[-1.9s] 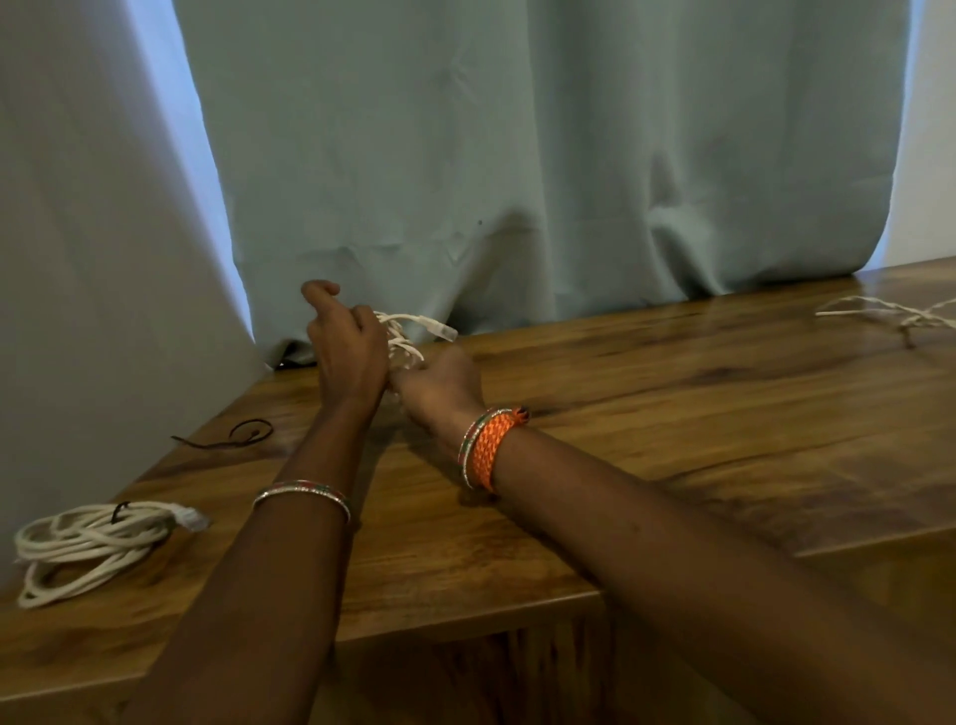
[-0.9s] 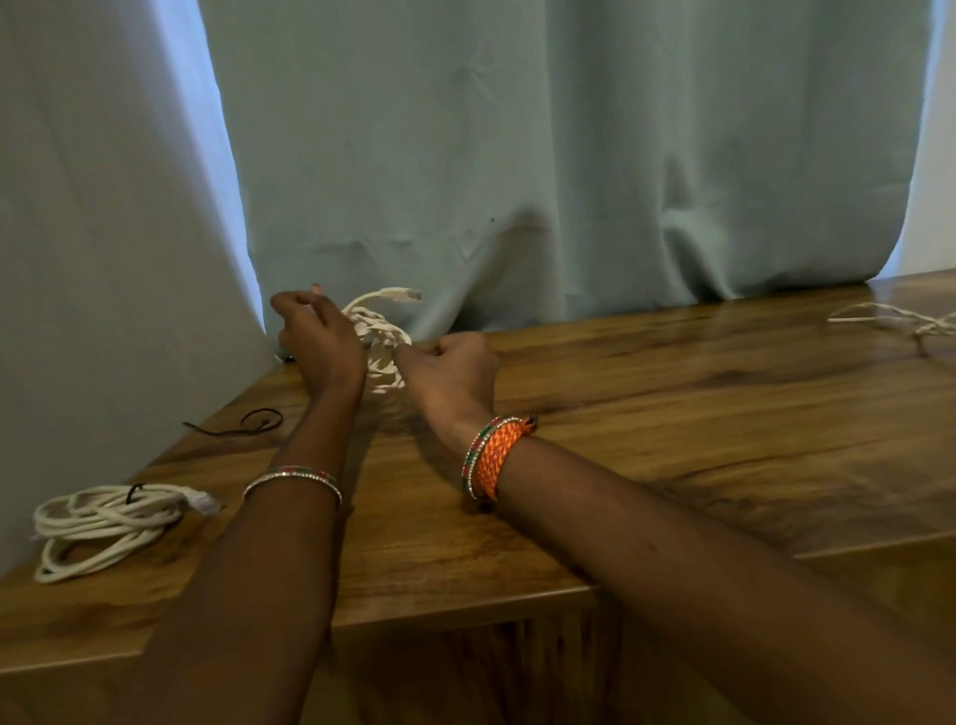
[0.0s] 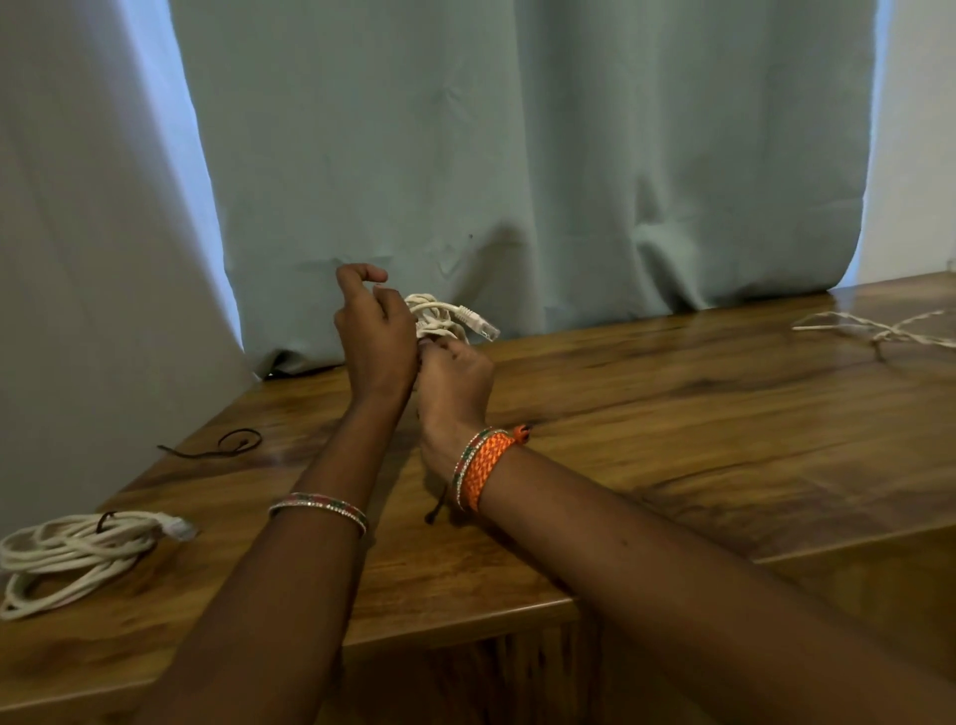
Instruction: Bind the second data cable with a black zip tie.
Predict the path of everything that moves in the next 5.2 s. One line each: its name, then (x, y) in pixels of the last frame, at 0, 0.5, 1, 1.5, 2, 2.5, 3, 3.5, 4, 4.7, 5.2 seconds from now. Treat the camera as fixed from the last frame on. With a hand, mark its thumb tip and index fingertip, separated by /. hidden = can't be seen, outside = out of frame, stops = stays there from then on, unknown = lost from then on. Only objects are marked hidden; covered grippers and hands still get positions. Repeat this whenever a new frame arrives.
coiled white twisted data cable: (433, 324) (457, 323) (445, 335) (438, 345) (429, 398) (489, 364) (466, 375) (437, 366) (451, 387) (457, 408) (499, 394)
black zip tie: (429, 341) (428, 348) (417, 329) (409, 305) (427, 337) (478, 315) (453, 337) (427, 332) (439, 344) (462, 352) (494, 340)
left hand: (376, 294)/(381, 275) (402, 295)/(409, 301) (411, 308)/(427, 318) (419, 303)/(423, 316) (420, 323)/(424, 334) (471, 294)/(476, 306) (425, 298)/(439, 311) (396, 317)/(410, 327) (421, 298)/(432, 322) (444, 319)/(443, 339) (494, 302)/(492, 324)
right hand: (422, 349)/(405, 350) (427, 317)/(420, 327) (421, 338)/(416, 353) (426, 350)/(418, 358) (442, 335)/(426, 332) (488, 293)/(492, 285) (478, 348)/(463, 334) (424, 353)/(428, 362) (430, 355)/(439, 372) (506, 288)/(495, 300) (494, 302)/(510, 339)

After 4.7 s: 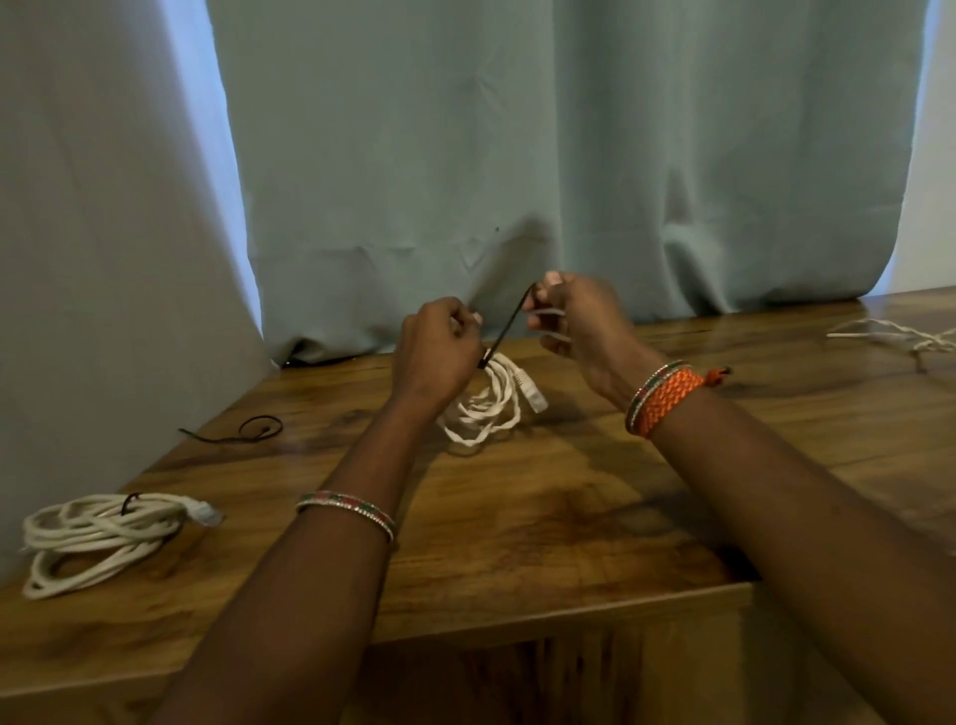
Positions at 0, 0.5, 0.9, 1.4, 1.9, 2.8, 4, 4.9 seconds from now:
coiled white twisted data cable: (487, 402) (532, 390) (514, 405) (462, 387) (470, 372) (509, 398) (528, 385) (520, 392)
black zip tie: (494, 345) (529, 334) (515, 360) (455, 343) (465, 331) (508, 347) (514, 332) (513, 338)
left hand: (476, 311)/(474, 331) (532, 294)/(530, 317) (511, 305)/(513, 325) (423, 320)/(435, 345) (428, 294)/(440, 313) (496, 304)/(493, 326) (502, 319)/(505, 316) (497, 323)/(508, 326)
right hand: (542, 281)/(533, 292) (528, 295)/(544, 334) (509, 366)/(506, 380) (461, 344)/(462, 346) (471, 355)/(468, 373) (516, 302)/(519, 338) (518, 319)/(522, 311) (514, 326)/(512, 322)

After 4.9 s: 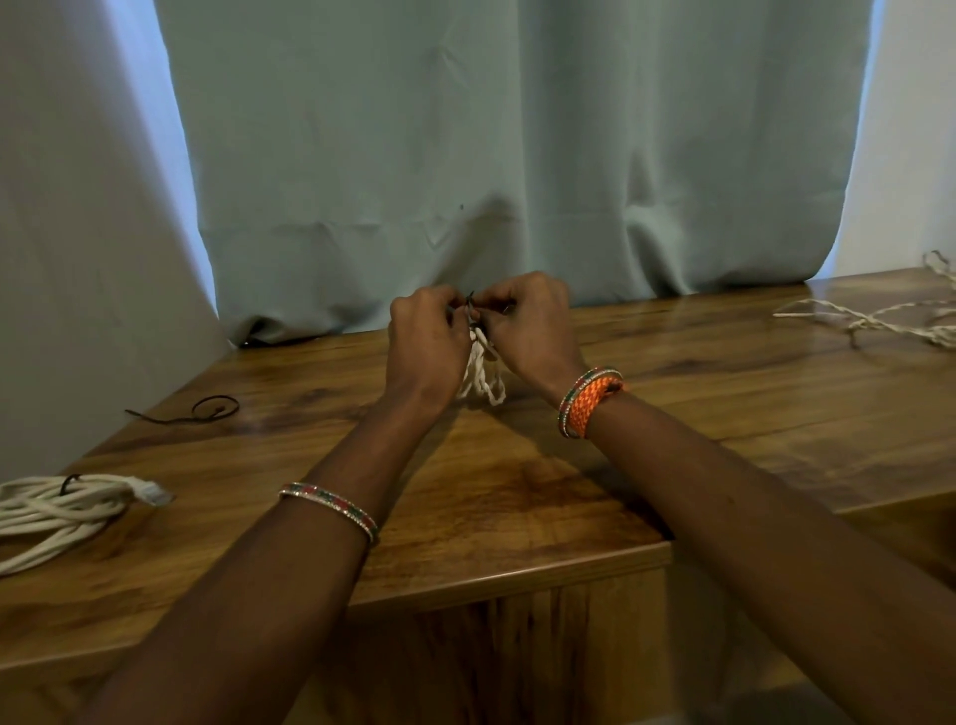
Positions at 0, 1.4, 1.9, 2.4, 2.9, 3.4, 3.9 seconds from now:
coiled white twisted data cable: (481, 368) (492, 359) (483, 361) (485, 359) (461, 349) (497, 346) (530, 354)
black zip tie: (474, 314) (503, 304) (498, 316) (514, 311) (496, 297) (527, 297) (526, 301)
left hand: (457, 299)/(469, 302) (496, 297)/(501, 303) (487, 314)/(504, 301) (500, 308)/(501, 310) (477, 299)/(503, 305) (506, 277)/(537, 310) (550, 311)/(555, 336)
right hand: (475, 302)/(472, 298) (514, 289)/(507, 285) (508, 290)/(501, 281) (520, 273)/(510, 275) (497, 266)/(500, 251) (516, 261)/(520, 245) (548, 264)/(551, 244)

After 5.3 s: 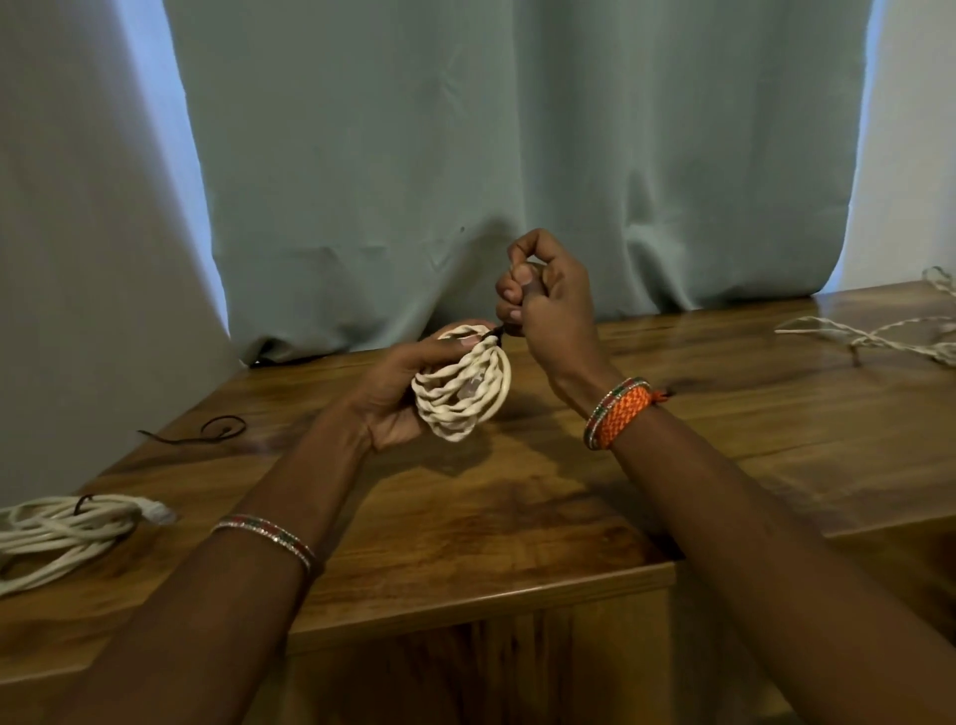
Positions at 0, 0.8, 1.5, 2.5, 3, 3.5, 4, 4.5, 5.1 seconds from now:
black zip tie: (499, 330) (492, 345) (486, 329) (491, 339) (493, 345) (493, 345) (494, 349) (496, 358) (484, 335)
left hand: (489, 344)/(499, 345) (485, 379)/(488, 341) (483, 356)/(469, 316) (479, 366)/(475, 327) (482, 371)/(482, 330) (482, 371)/(483, 328) (481, 372)/(484, 331) (484, 380)/(486, 340) (476, 365)/(476, 316)
right hand: (521, 291)/(515, 278) (520, 273)/(517, 281) (516, 281)/(524, 273) (518, 308)/(508, 294) (524, 321)/(505, 322) (530, 326)/(504, 325) (529, 333)/(504, 333) (533, 337)/(520, 326) (510, 311)/(510, 307)

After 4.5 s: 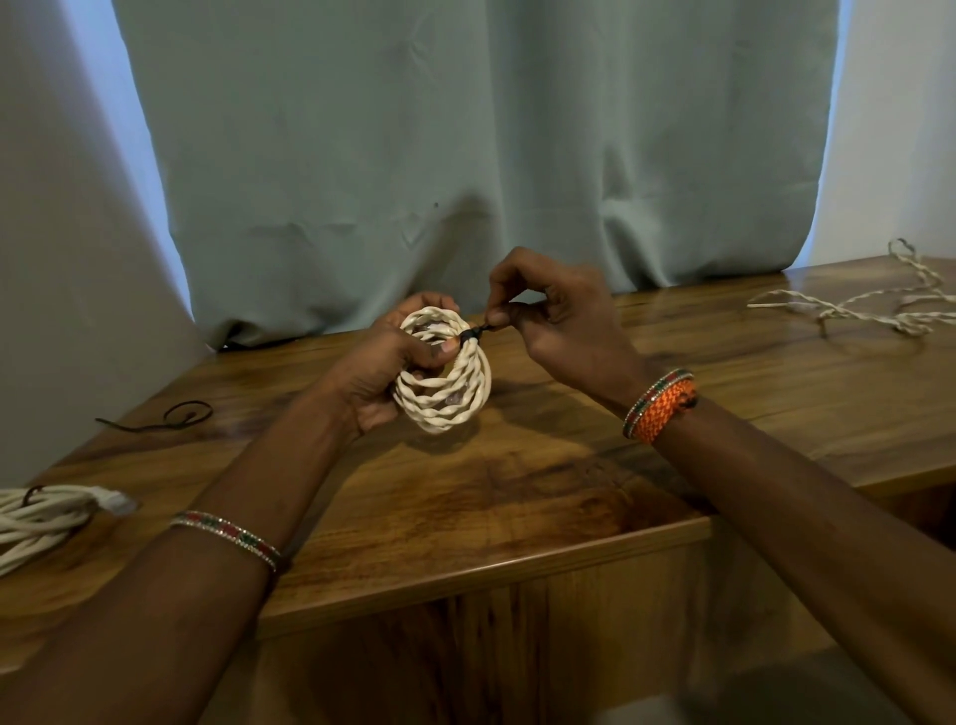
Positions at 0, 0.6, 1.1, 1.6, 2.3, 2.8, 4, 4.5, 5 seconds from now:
coiled white twisted data cable: (442, 371) (431, 353) (429, 359) stops
black zip tie: (472, 333) (459, 309) (456, 317) (454, 317) (452, 321) stops
left hand: (460, 357)/(462, 315) (450, 338)/(450, 289) (450, 340)/(451, 291) (447, 338)/(447, 292) (442, 343)/(450, 299) (446, 351)/(453, 307) (446, 342)/(446, 299) (450, 346)/(450, 303) (446, 351)/(450, 309)
right hand: (510, 311)/(495, 300) (485, 284)/(484, 280) (478, 293)/(468, 288) (475, 297)/(471, 299) (481, 302)/(474, 304) (476, 314)/(465, 313) (477, 305)/(470, 300) (483, 310)/(469, 307) (489, 312)/(472, 310)

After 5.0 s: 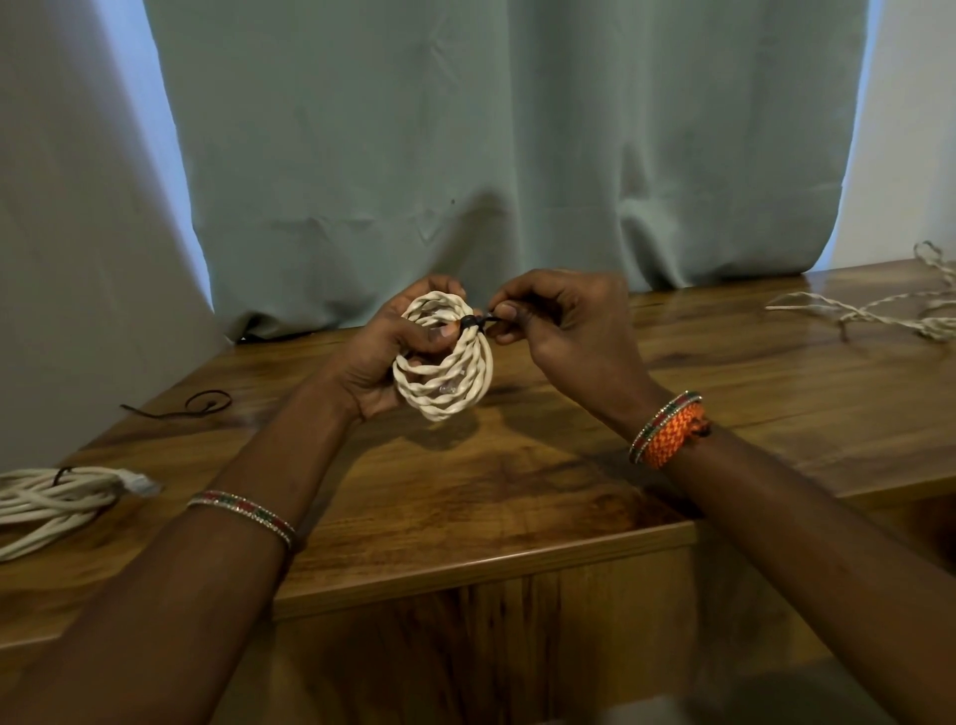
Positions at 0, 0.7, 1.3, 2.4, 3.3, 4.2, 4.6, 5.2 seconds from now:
coiled white twisted data cable: (442, 357) (453, 353) (437, 341) (430, 381) (431, 382) (430, 384) (431, 380) (443, 379)
black zip tie: (474, 320) (479, 315) (464, 300) (465, 355) (467, 359) (466, 361) (468, 356) (475, 351)
left hand: (463, 344)/(467, 303) (468, 334)/(469, 296) (458, 326)/(457, 279) (449, 370)/(457, 333) (452, 373)/(463, 333) (452, 372)/(461, 335) (453, 370)/(461, 331) (462, 368)/(467, 327)
right hand: (506, 307)/(489, 305) (509, 299)/(494, 293) (497, 291)/(487, 271) (486, 356)/(487, 343) (492, 361)/(487, 352) (494, 355)/(481, 350) (497, 352)/(477, 345) (496, 351)/(486, 341)

